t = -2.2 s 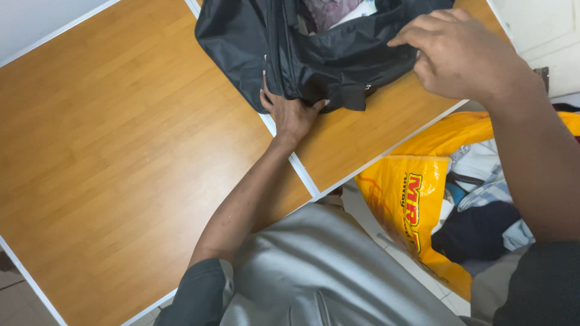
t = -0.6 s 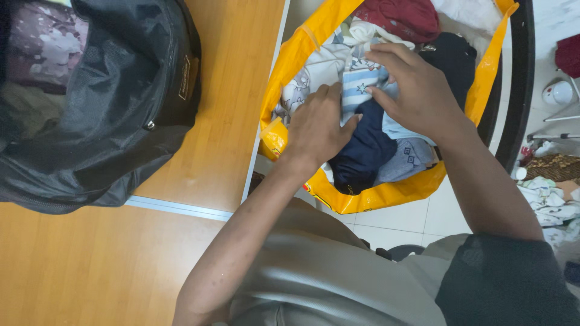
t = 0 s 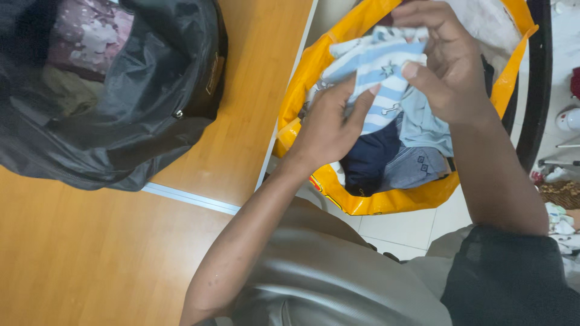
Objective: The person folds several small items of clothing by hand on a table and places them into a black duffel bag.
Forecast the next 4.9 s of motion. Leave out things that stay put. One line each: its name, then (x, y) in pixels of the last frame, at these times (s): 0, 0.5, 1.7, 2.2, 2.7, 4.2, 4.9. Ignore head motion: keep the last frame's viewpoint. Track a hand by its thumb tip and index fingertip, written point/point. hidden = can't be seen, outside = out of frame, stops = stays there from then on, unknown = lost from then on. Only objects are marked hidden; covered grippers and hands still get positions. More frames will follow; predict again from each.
blue and white striped baby shorts: (382, 77) (243, 135) (100, 286) (175, 302) (115, 264) (86, 276) (111, 271)
left hand: (375, 94)/(380, 74) (206, 174)/(221, 157) outside outside (44, 302)/(37, 307) (167, 243)/(122, 247) (154, 230)/(143, 234)
right hand: (402, 67)/(403, 31) (260, 143)/(236, 112) (65, 311)/(54, 298) (180, 275)/(164, 276) (69, 242)/(71, 239) (83, 224)/(54, 212) (76, 232)/(61, 208)

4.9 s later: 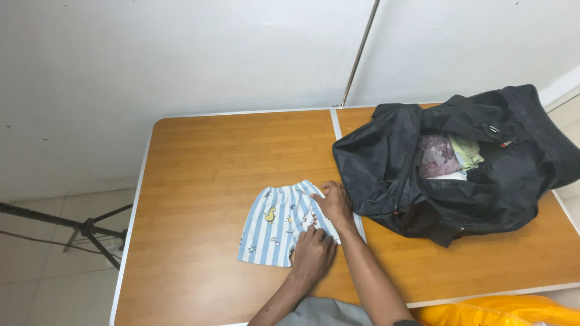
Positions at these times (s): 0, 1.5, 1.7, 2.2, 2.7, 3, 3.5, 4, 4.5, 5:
blue and white striped baby shorts: (283, 222) (267, 230) (263, 223) (267, 231) (262, 225) (264, 227) (277, 224) (278, 238) (276, 212) (282, 225)
left hand: (335, 248)/(329, 241) (260, 246)/(250, 243) (259, 247)/(247, 238) (246, 248)/(237, 239) (292, 267)/(279, 245) (300, 269)/(289, 248) (301, 268)/(291, 250) (269, 241)/(247, 204) (266, 205)/(265, 194) (276, 262)/(277, 250)
right hand: (312, 195)/(325, 182) (264, 199)/(265, 189) (265, 193)/(266, 180) (266, 194)/(269, 187) (268, 199)/(277, 189) (272, 203)/(276, 193) (278, 199)/(280, 187) (280, 233)/(273, 215) (283, 203)/(281, 189) (298, 259)/(291, 247)

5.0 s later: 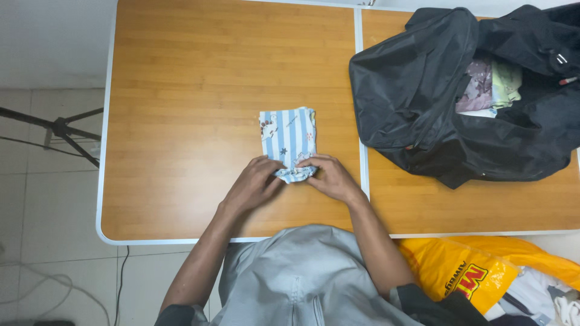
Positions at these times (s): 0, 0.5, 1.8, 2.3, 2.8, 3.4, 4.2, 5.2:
blue and white striped baby shorts: (288, 143) (289, 153) (301, 162) (339, 161) (446, 114) (525, 83) (433, 77) hidden
left hand: (281, 179)/(283, 168) (276, 145)/(272, 140) (295, 160)/(294, 156) (336, 152)/(337, 134) (434, 105)/(435, 70) (509, 68)/(542, 28) (453, 80)/(445, 69) (454, 81)/(450, 63)
right hand: (304, 178)/(297, 166) (292, 142)/(299, 131) (310, 158)/(311, 144) (362, 170)/(352, 147) (478, 124)/(491, 78) (536, 77)/(528, 55) (434, 67)/(426, 57) (422, 71)/(414, 64)

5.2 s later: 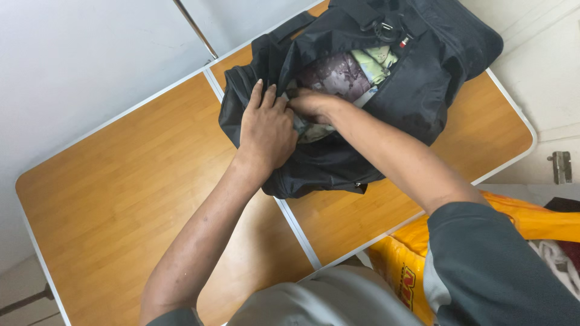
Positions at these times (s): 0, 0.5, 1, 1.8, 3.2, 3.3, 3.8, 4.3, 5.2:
navy baby shorts with red car print: outside outside outside outside outside outside (403, 216) (257, 220) (241, 262)
left hand: (292, 127)/(282, 111) (296, 128)/(286, 115) (295, 129)/(285, 114) (411, 165)/(404, 135) outside outside (366, 217)/(375, 198) (233, 226)/(236, 235) (176, 251)/(182, 237)
right hand: (285, 106)/(278, 100) (291, 100)/(296, 78) (288, 129)/(279, 118) (390, 160)/(379, 147) outside outside (431, 184)/(420, 170) (276, 199)/(279, 184) (268, 219)/(257, 205)

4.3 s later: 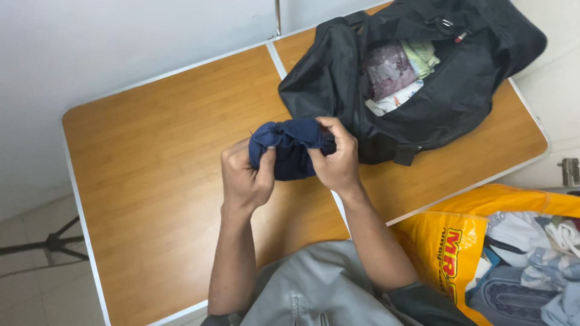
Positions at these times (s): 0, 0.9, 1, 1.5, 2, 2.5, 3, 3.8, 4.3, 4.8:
navy baby shorts with red car print: (290, 148) (257, 198) (247, 184) (238, 168) (243, 177) (242, 170) (239, 170) (226, 150) (236, 159) (234, 173)
left hand: (271, 142)/(271, 153) (198, 177)/(205, 167) (203, 156)/(208, 152) (232, 169)/(205, 148) (225, 164)/(203, 149) (209, 136)/(197, 133) (205, 145)/(197, 136) (217, 203)/(225, 188) (282, 205)/(275, 190) (272, 209)/(265, 205)
right hand: (307, 137)/(313, 121) (291, 161)/(281, 150) (267, 138)/(263, 130) (254, 167)/(252, 137) (255, 142)/(253, 123) (259, 117)/(263, 106) (257, 117)/(257, 105) (286, 178)/(273, 173) (282, 141)/(286, 126) (256, 124)/(261, 115)

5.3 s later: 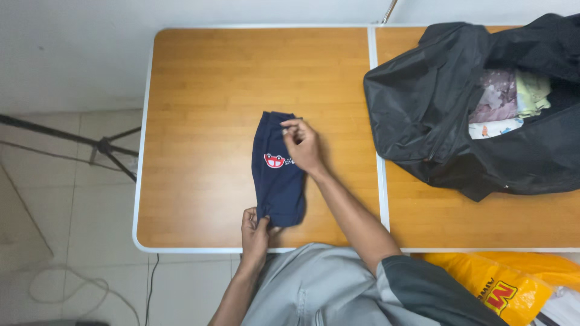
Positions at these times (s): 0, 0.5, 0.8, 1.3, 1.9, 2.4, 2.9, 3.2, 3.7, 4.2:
navy baby shorts with red car print: (278, 170) (279, 174) (279, 174) (282, 168) (302, 178) (334, 189) (311, 147) (312, 150) (308, 170) (309, 172)
left hand: (267, 215)/(264, 211) (265, 226)/(268, 212) (264, 220)/(247, 208) (272, 223)/(280, 201) (316, 223)/(311, 193) (321, 195)/(319, 166) (305, 115)/(302, 98) (302, 122)/(303, 102) (298, 200)/(303, 187) (299, 206)/(303, 186)
right hand: (280, 134)/(279, 126) (286, 124)/(287, 120) (278, 127)/(280, 110) (308, 219)/(288, 200) (333, 202)/(323, 192) (364, 190)/(354, 164) (319, 116)/(317, 96) (323, 123)/(321, 103) (320, 203)/(313, 184) (323, 197)/(313, 178)

